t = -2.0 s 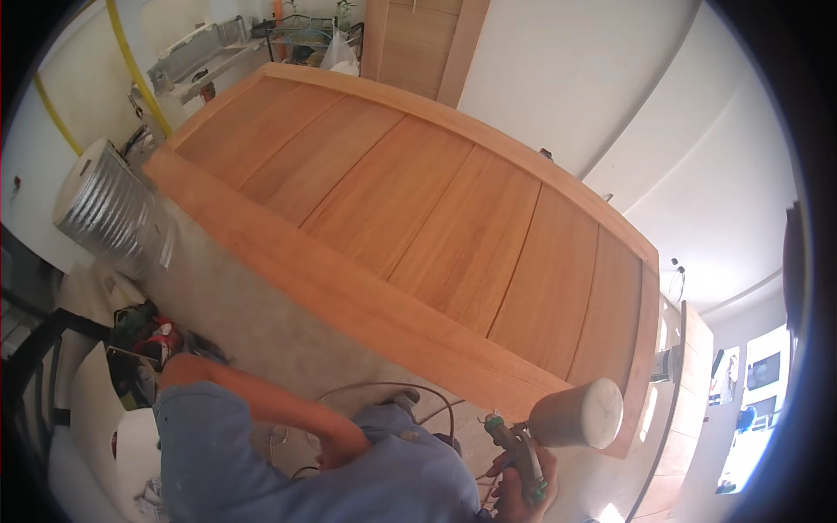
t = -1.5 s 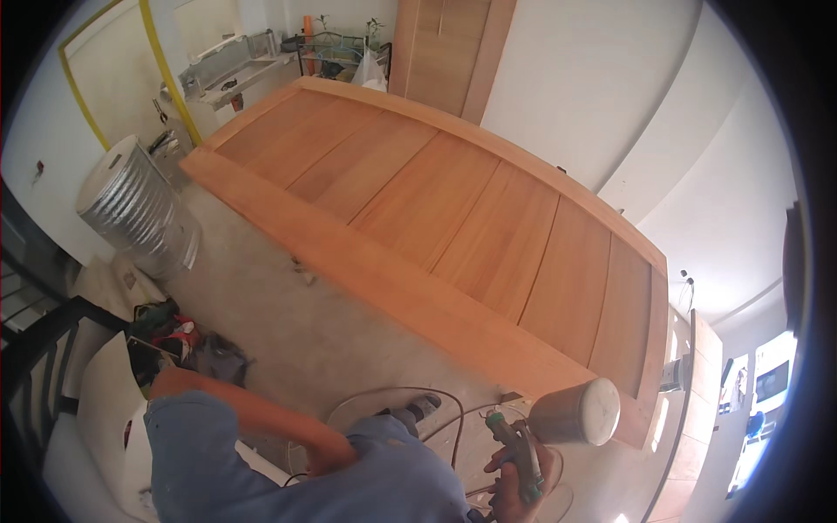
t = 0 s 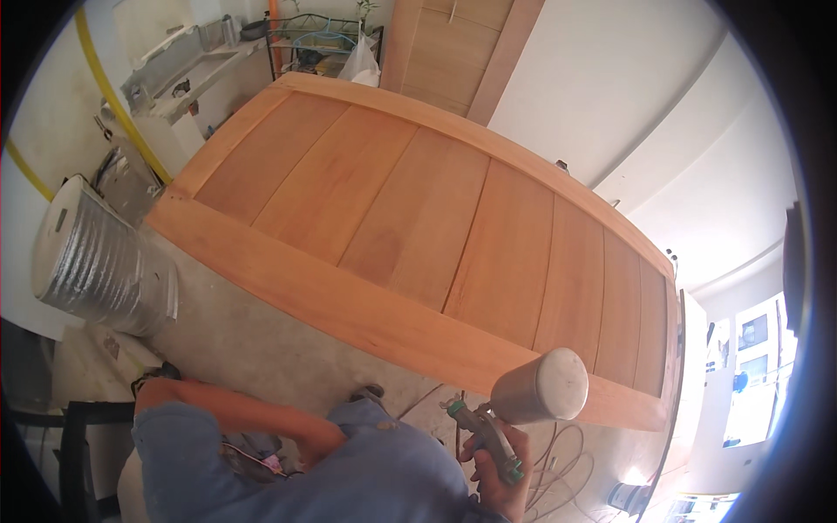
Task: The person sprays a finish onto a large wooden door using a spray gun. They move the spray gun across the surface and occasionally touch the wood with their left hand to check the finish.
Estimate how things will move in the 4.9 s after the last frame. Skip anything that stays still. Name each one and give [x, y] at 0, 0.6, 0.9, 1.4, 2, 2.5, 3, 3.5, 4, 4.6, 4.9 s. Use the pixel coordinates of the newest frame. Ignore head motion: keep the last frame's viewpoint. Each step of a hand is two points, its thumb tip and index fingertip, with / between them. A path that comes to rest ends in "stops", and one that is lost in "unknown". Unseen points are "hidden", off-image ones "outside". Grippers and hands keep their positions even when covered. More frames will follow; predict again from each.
spray gun with metal cup: [507, 413] [487, 393] [457, 391] [468, 390] [487, 394] [458, 399] [523, 424] [507, 413] [453, 409] [515, 411] [488, 415]
long red air hose: [560, 471] [576, 481] [578, 495] [588, 512] [591, 509] [589, 510] [544, 507] [537, 486] stops
right hand: [475, 452]/[492, 424] [446, 433]/[468, 401] [422, 435]/[440, 398] [423, 433]/[447, 395] [437, 426]/[469, 395] [418, 447]/[438, 408] [471, 444]/[505, 420] [459, 442]/[485, 413] [419, 455]/[435, 426] [462, 435]/[490, 412] [442, 442]/[458, 423]

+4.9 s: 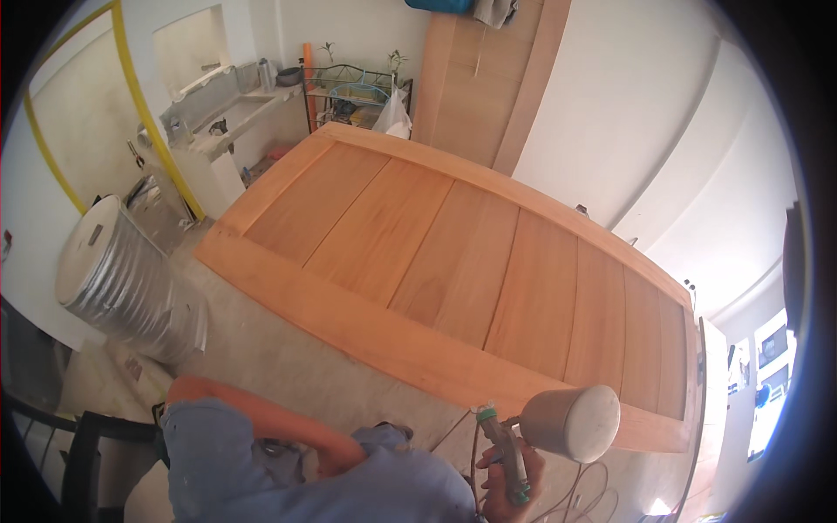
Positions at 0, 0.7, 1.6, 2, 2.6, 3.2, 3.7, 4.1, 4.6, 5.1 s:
spray gun with metal cup: [532, 435] [520, 436] [531, 440] [528, 441] [527, 441] [519, 439] [488, 441] [511, 433] [531, 430] [489, 443]
right hand: [491, 463]/[506, 445] [481, 471]/[501, 446] [490, 473]/[513, 447] [488, 475]/[510, 450] [487, 474]/[510, 450] [476, 475]/[496, 450] [456, 487]/[469, 459] [469, 474]/[489, 448] [486, 468]/[508, 444] [459, 491]/[472, 461]

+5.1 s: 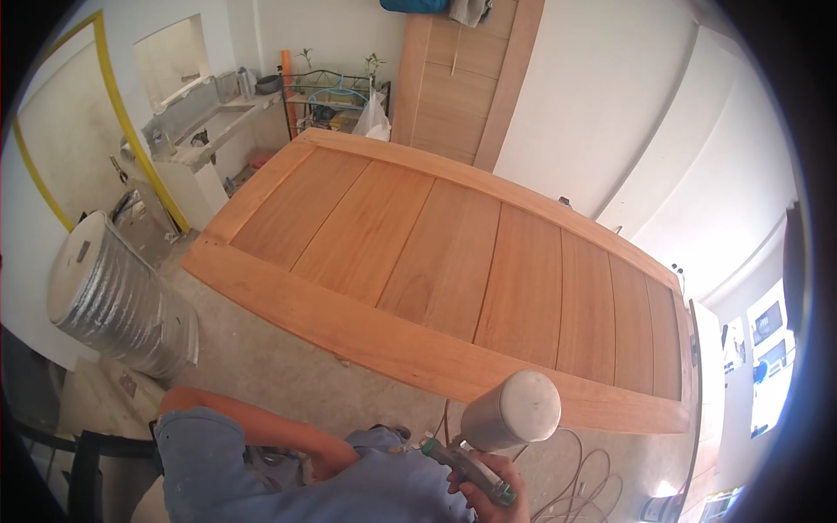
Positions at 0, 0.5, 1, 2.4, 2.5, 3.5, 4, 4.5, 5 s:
spray gun with metal cup: [487, 434] [541, 423] [508, 424] [540, 420] [545, 420] [532, 434] [562, 429] [548, 434] [531, 440]
long red air hose: [575, 480] [576, 482] [572, 481] [594, 479] [594, 479] [578, 478] [580, 482] [579, 480] [589, 480]
left hand: [329, 489]/[354, 485] [329, 488]/[353, 485] [324, 493]/[352, 488] [309, 481]/[333, 476] [307, 481]/[332, 476] [327, 493]/[358, 488] [324, 491]/[349, 488] [321, 490]/[348, 487] [304, 485]/[330, 479]
right hand: [460, 484]/[470, 453] [503, 456]/[522, 428] [478, 466]/[491, 436] [502, 455]/[518, 433] [506, 452]/[523, 430] [508, 472]/[519, 447] [528, 456]/[547, 433] [513, 465]/[531, 444] [493, 474]/[508, 453]

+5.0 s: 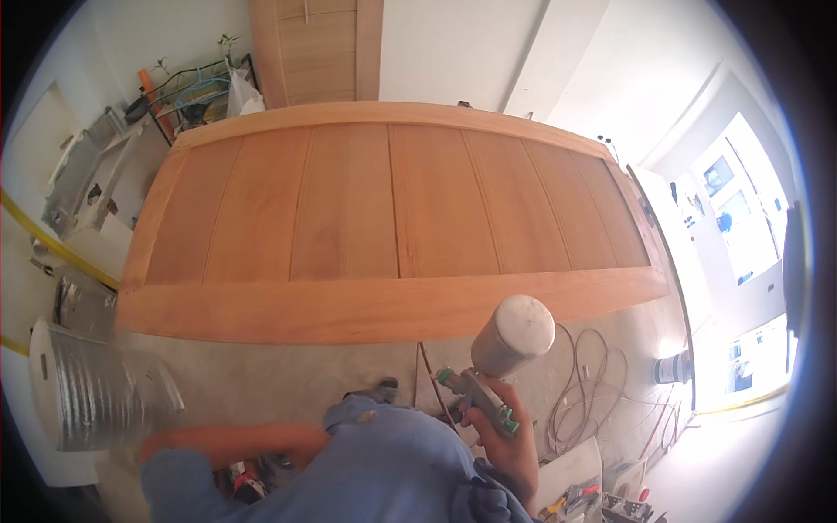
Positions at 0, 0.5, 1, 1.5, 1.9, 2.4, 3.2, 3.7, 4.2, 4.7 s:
spray gun with metal cup: [496, 362] [560, 364] [599, 372] [521, 351] [547, 349] [624, 382] [594, 352] [493, 367] [497, 365] [475, 365]
long red air hose: [578, 386] [596, 396] [535, 368] [605, 382] [615, 387] [535, 370] [529, 378] [591, 392] [573, 388] [564, 387]
left hand: [313, 481]/[334, 463] [315, 465]/[327, 450] stops
right hand: [470, 411]/[478, 382] [527, 393]/[543, 371] [561, 387]/[583, 371] [491, 399]/[502, 367] [514, 388]/[527, 360] [592, 385]/[613, 375] [558, 374]/[578, 354] [466, 422]/[476, 386] [472, 415]/[483, 385] [455, 419]/[461, 388]

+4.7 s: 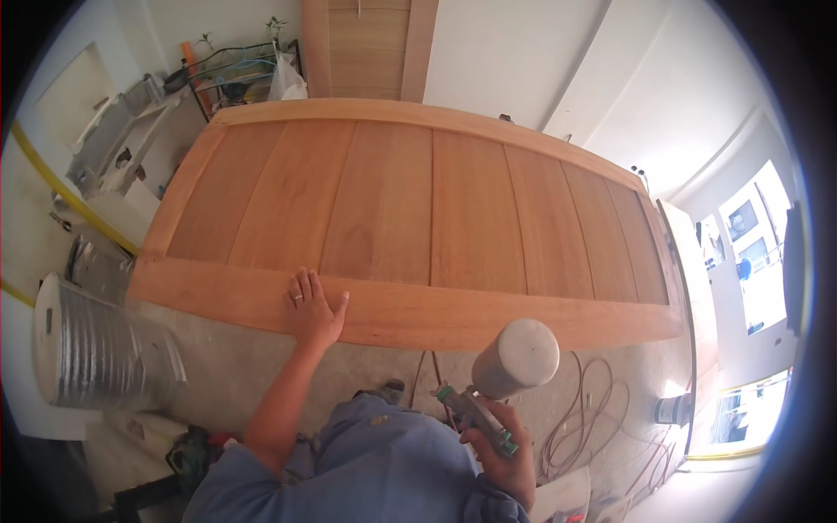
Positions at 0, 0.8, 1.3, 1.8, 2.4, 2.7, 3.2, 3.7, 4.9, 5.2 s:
spray gun with metal cup: [496, 383] [506, 377] [523, 376] [539, 355] [541, 317] [537, 276] [526, 251] [510, 244] [445, 273] [424, 272]
long red air hose: [577, 416] [579, 422] [591, 409] [620, 383] [655, 299] [646, 247] [621, 219] [613, 223] [513, 309] [507, 321]
left hand: [342, 296]/[311, 271] [390, 286]/[383, 284] [419, 274]/[415, 248] [413, 235]/[391, 208] [446, 189]/[432, 165] [431, 160]/[417, 140] [392, 125]/[366, 114] [349, 127]/[329, 117] [332, 175]/[312, 158] [330, 216]/[314, 191]
right hand: [468, 433]/[478, 404] [474, 423]/[486, 397] [488, 421]/[503, 394] [504, 397]/[521, 369] [495, 337]/[520, 324] [485, 293]/[507, 290] [475, 271]/[504, 270] [466, 262]/[478, 266] [398, 321]/[419, 286] [383, 326]/[400, 288]

